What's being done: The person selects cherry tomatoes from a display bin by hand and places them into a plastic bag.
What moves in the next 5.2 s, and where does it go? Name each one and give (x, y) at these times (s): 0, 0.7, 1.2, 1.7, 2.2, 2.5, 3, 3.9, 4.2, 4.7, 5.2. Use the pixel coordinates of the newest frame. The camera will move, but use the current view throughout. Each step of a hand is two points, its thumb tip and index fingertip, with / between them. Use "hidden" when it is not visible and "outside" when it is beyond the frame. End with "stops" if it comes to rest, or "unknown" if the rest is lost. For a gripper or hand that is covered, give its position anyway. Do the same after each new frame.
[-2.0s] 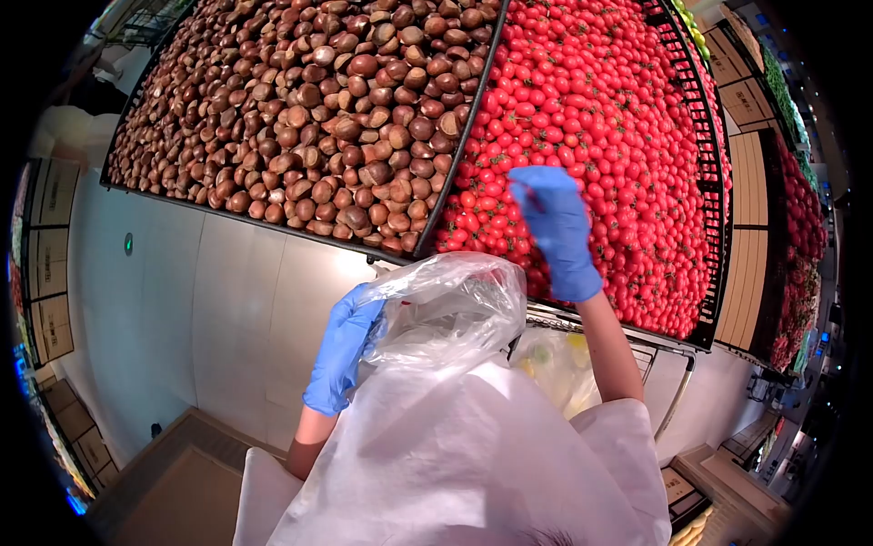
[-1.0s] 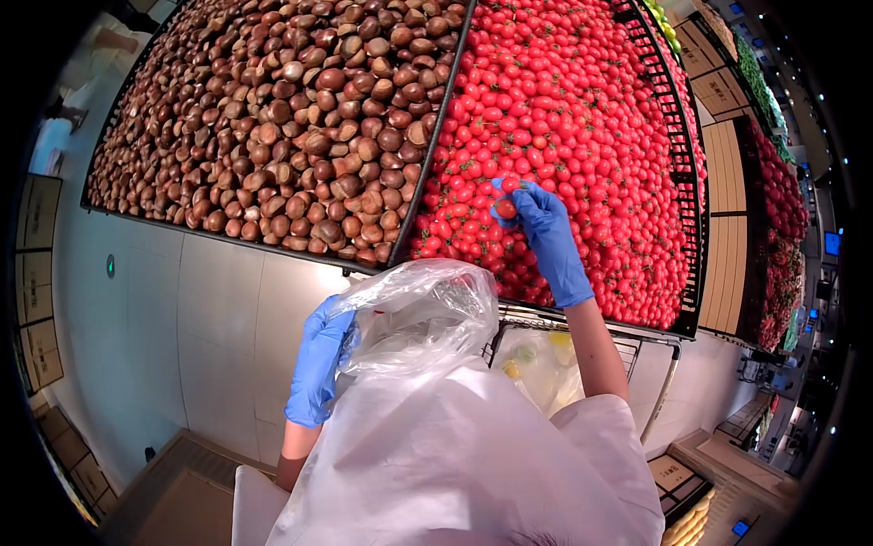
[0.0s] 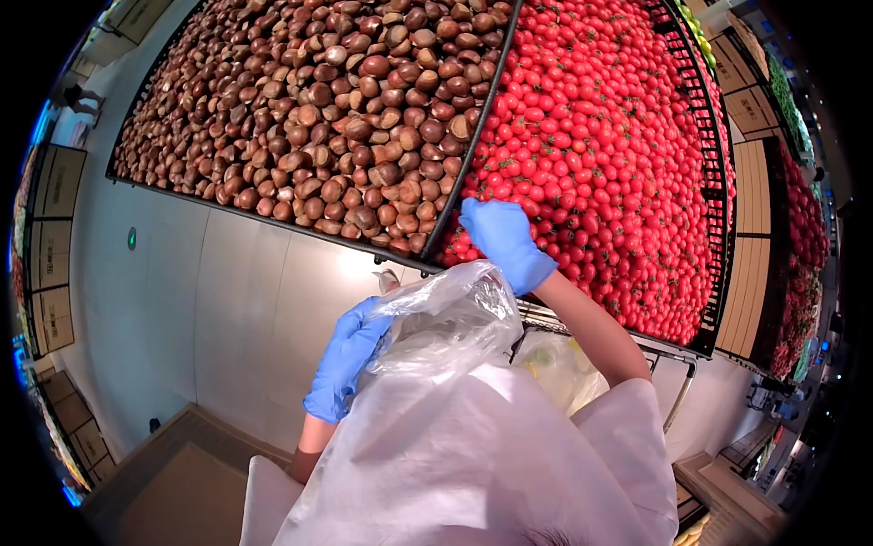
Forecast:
clear plastic bag: (447, 321) (445, 316) (456, 317) (452, 320) (456, 318) (457, 316) (455, 315) (470, 336) (470, 336) (473, 331) (458, 326)
left hand: (387, 314)/(397, 308) (386, 305)/(397, 299) (399, 305)/(408, 302) (387, 307)/(397, 303) (392, 309)/(403, 305) (390, 308)/(399, 307) (386, 305)/(395, 302) (412, 354)/(417, 340) (411, 351)/(415, 338) (411, 327)/(421, 317) (392, 324)/(401, 315)
right hand: (469, 221)/(474, 217) (510, 213)/(506, 236) (591, 197)/(598, 183) (473, 241)/(464, 227) (473, 251)/(474, 241) (468, 261)/(473, 252) (490, 261)/(501, 252) (642, 195)/(643, 190) (675, 192)/(673, 181) (498, 142)/(513, 101) (495, 142)/(503, 130)

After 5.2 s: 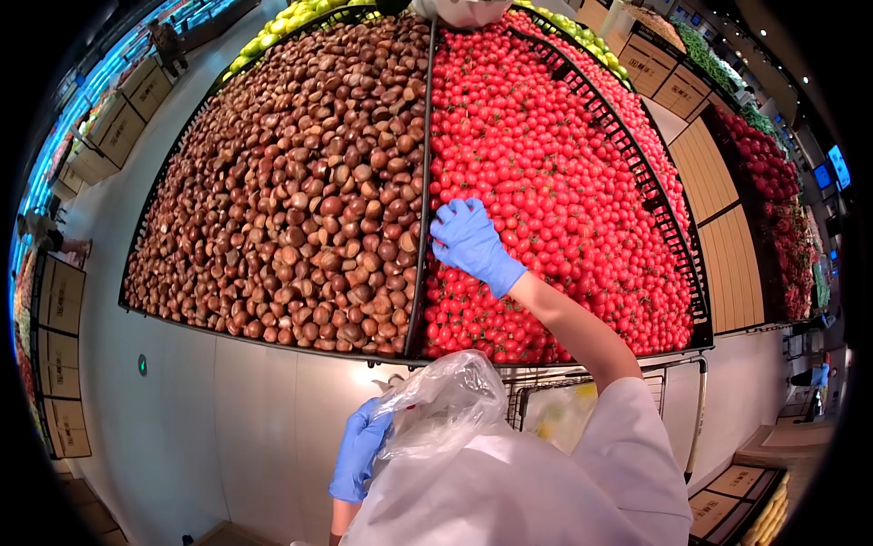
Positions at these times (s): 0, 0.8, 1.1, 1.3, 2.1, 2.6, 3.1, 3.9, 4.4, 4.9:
clear plastic bag: (445, 401) (450, 397) (453, 394) (455, 393) (451, 394) (449, 396) (444, 397) (445, 391) (448, 391) (461, 390)
left hand: (389, 410)/(396, 403) (393, 403)/(398, 394) (401, 395)/(410, 388) (405, 392)/(410, 382) (399, 397)/(405, 394) (393, 399)/(400, 397) (390, 403)/(397, 393) (393, 396)/(401, 388) (396, 394)/(398, 382) (407, 391)/(403, 376)
right hand: (439, 244)/(443, 232) (482, 237)/(478, 223) (551, 214)/(551, 197) (577, 209)/(580, 191) (454, 313)/(453, 305) (447, 280)/(445, 265) (473, 280)/(481, 266) (498, 309)/(503, 294) (565, 222)/(577, 214) (496, 260)/(500, 256)

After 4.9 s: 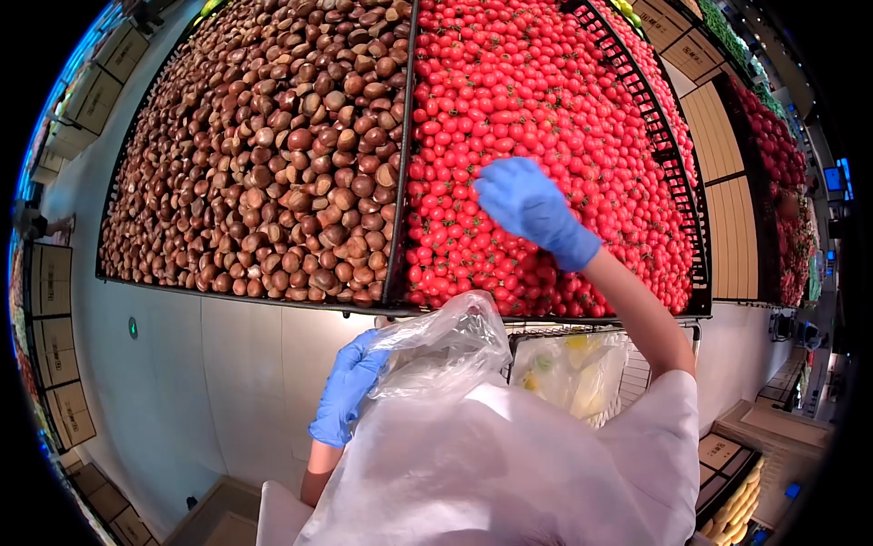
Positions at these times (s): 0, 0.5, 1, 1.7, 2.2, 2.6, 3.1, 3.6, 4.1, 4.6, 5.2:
clear plastic bag: (445, 345) (433, 350) (427, 348) (447, 355) (435, 358) (437, 355) (440, 358) (430, 361) (419, 360) (428, 355) (461, 343)
left hand: (384, 347)/(381, 329) (373, 353)/(380, 339) (367, 355)/(372, 340) (401, 373)/(405, 355) (380, 367)/(386, 353) (380, 363)/(388, 351) (381, 361)/(388, 349) (373, 367)/(380, 353) (365, 370)/(371, 356) (372, 362)/(378, 348) (407, 354)/(414, 339)
right hand: (488, 199)/(493, 195) (500, 212)/(507, 207) (568, 166)/(574, 163) (453, 255)/(452, 245) (423, 259)/(422, 250) (422, 259)/(425, 253) (426, 255)/(429, 248) (426, 247)/(429, 243) (458, 258)/(461, 243) (508, 272)/(510, 256) (568, 255)/(570, 239)

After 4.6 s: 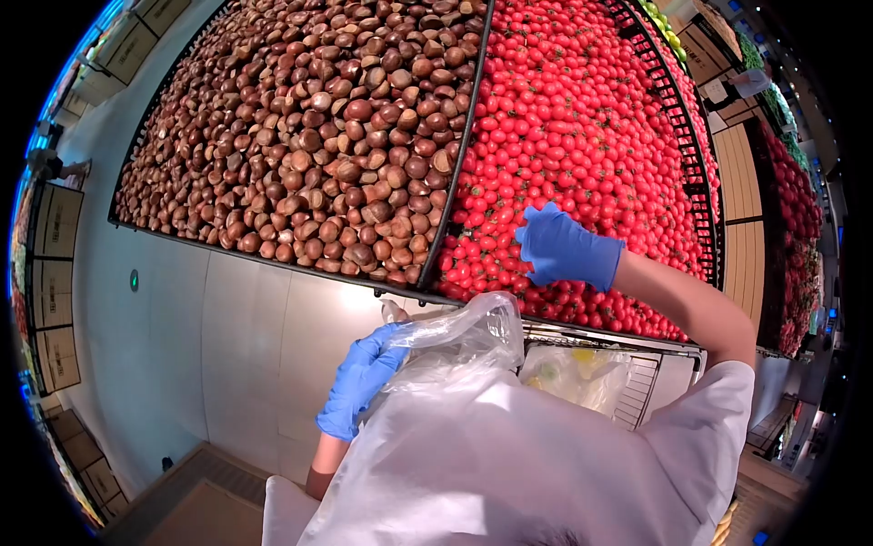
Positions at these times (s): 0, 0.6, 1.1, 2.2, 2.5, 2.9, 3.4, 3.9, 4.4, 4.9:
clear plastic bag: (458, 344) (493, 337) (505, 336) (472, 344) (471, 347) (467, 349) (464, 349) (465, 348) (465, 348) (482, 344)
left hand: (402, 344)/(408, 332) (442, 340)/(447, 326) (457, 336)/(463, 325) (421, 353)/(423, 334) (420, 353)/(421, 334) (410, 354)/(411, 337) (409, 354)/(410, 339) (409, 352)/(414, 340) (411, 350)/(414, 337) (426, 350)/(432, 336)
right hand: (543, 276)/(546, 260) (602, 268)/(605, 253) (654, 242)/(652, 226) (459, 283)/(450, 273) (462, 281)/(450, 272) (460, 283)/(452, 271) (466, 276)/(469, 263) (490, 280)/(492, 265) (524, 285)/(531, 270) (567, 278)/(573, 270)

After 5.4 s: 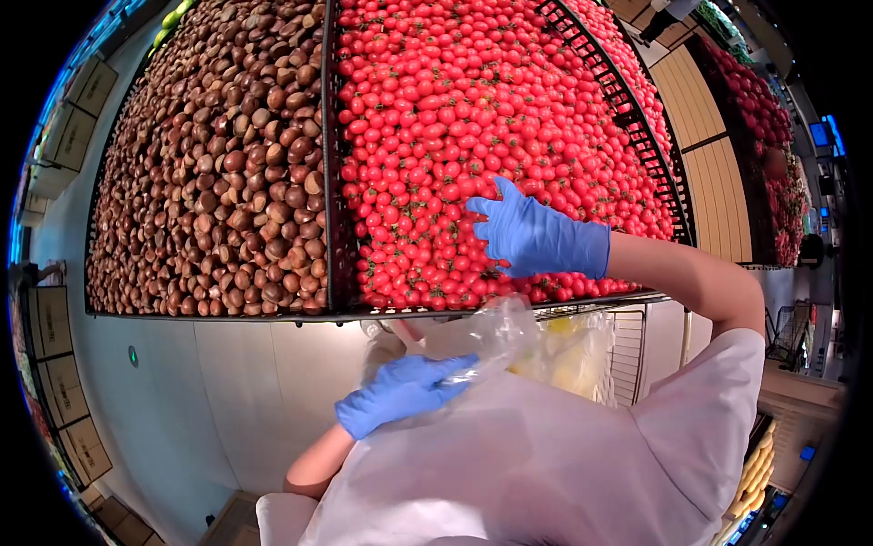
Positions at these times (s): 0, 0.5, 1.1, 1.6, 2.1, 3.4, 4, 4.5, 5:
clear plastic bag: (491, 344) (573, 353) (578, 345) (578, 349) (532, 367) (380, 366) (388, 362) (402, 358) (421, 347)
left hand: (463, 386)/(473, 360) (533, 328)/(558, 313) (538, 314)/(558, 290) (532, 328)/(553, 302) (477, 359)/(481, 332) (328, 365)/(338, 361) (337, 362)/(348, 354) (353, 353)/(362, 342) (364, 341)/(375, 330)
right hand: (498, 263)/(501, 248) (549, 245)/(548, 235) (600, 217)/(600, 206) (631, 220)/(634, 192) (637, 219)/(630, 203) (358, 267)/(343, 243) (362, 217)/(355, 200) (365, 140)/(370, 116) (397, 106)/(402, 82)

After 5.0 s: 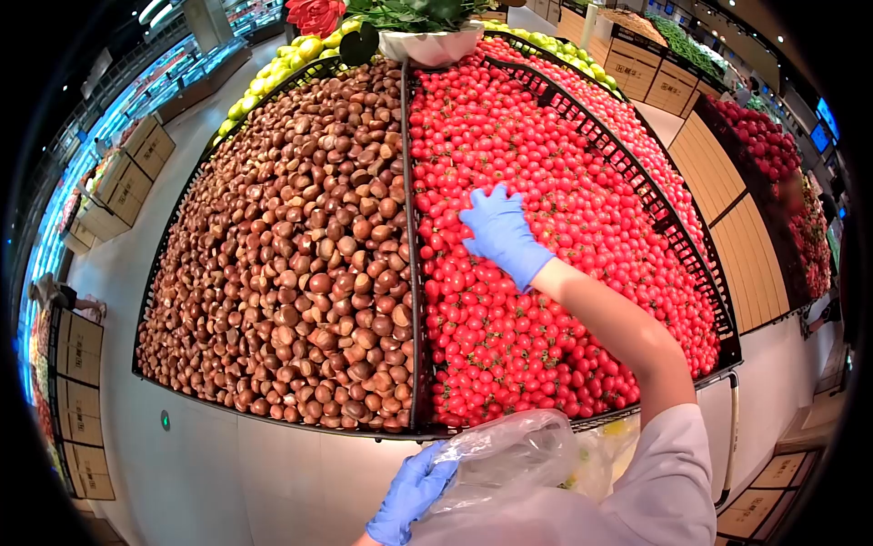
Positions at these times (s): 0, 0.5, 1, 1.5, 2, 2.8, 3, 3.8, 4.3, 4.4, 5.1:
clear plastic bag: (502, 460) (474, 455) (474, 431) (466, 409) (474, 410) (492, 431) (486, 435) (489, 447) (491, 452) (490, 452) (481, 453)
red cherry tomato: hidden hidden hidden (465, 155) (476, 167) (524, 229) (511, 242) (510, 233) (531, 248) (528, 251) (459, 279)
left hand: (451, 456)/(459, 447) (405, 456)/(419, 445) (407, 432)/(417, 421) (400, 411)/(419, 400) (412, 412)/(425, 406) (426, 427)/(439, 417) (422, 429)/(434, 419) (418, 446)/(436, 444) (425, 452)/(443, 452) (424, 451)/(442, 449) (421, 443)/(439, 444)
right hand: (471, 242)/(474, 219) (546, 214)/(551, 196) (493, 187)/(496, 181) (468, 174)/(464, 169) (468, 171)/(467, 165) (518, 253)/(514, 214) (498, 274)/(494, 219) (523, 241)/(477, 207) (574, 226)/(498, 225) (569, 224)/(496, 226) (506, 242)/(449, 260)

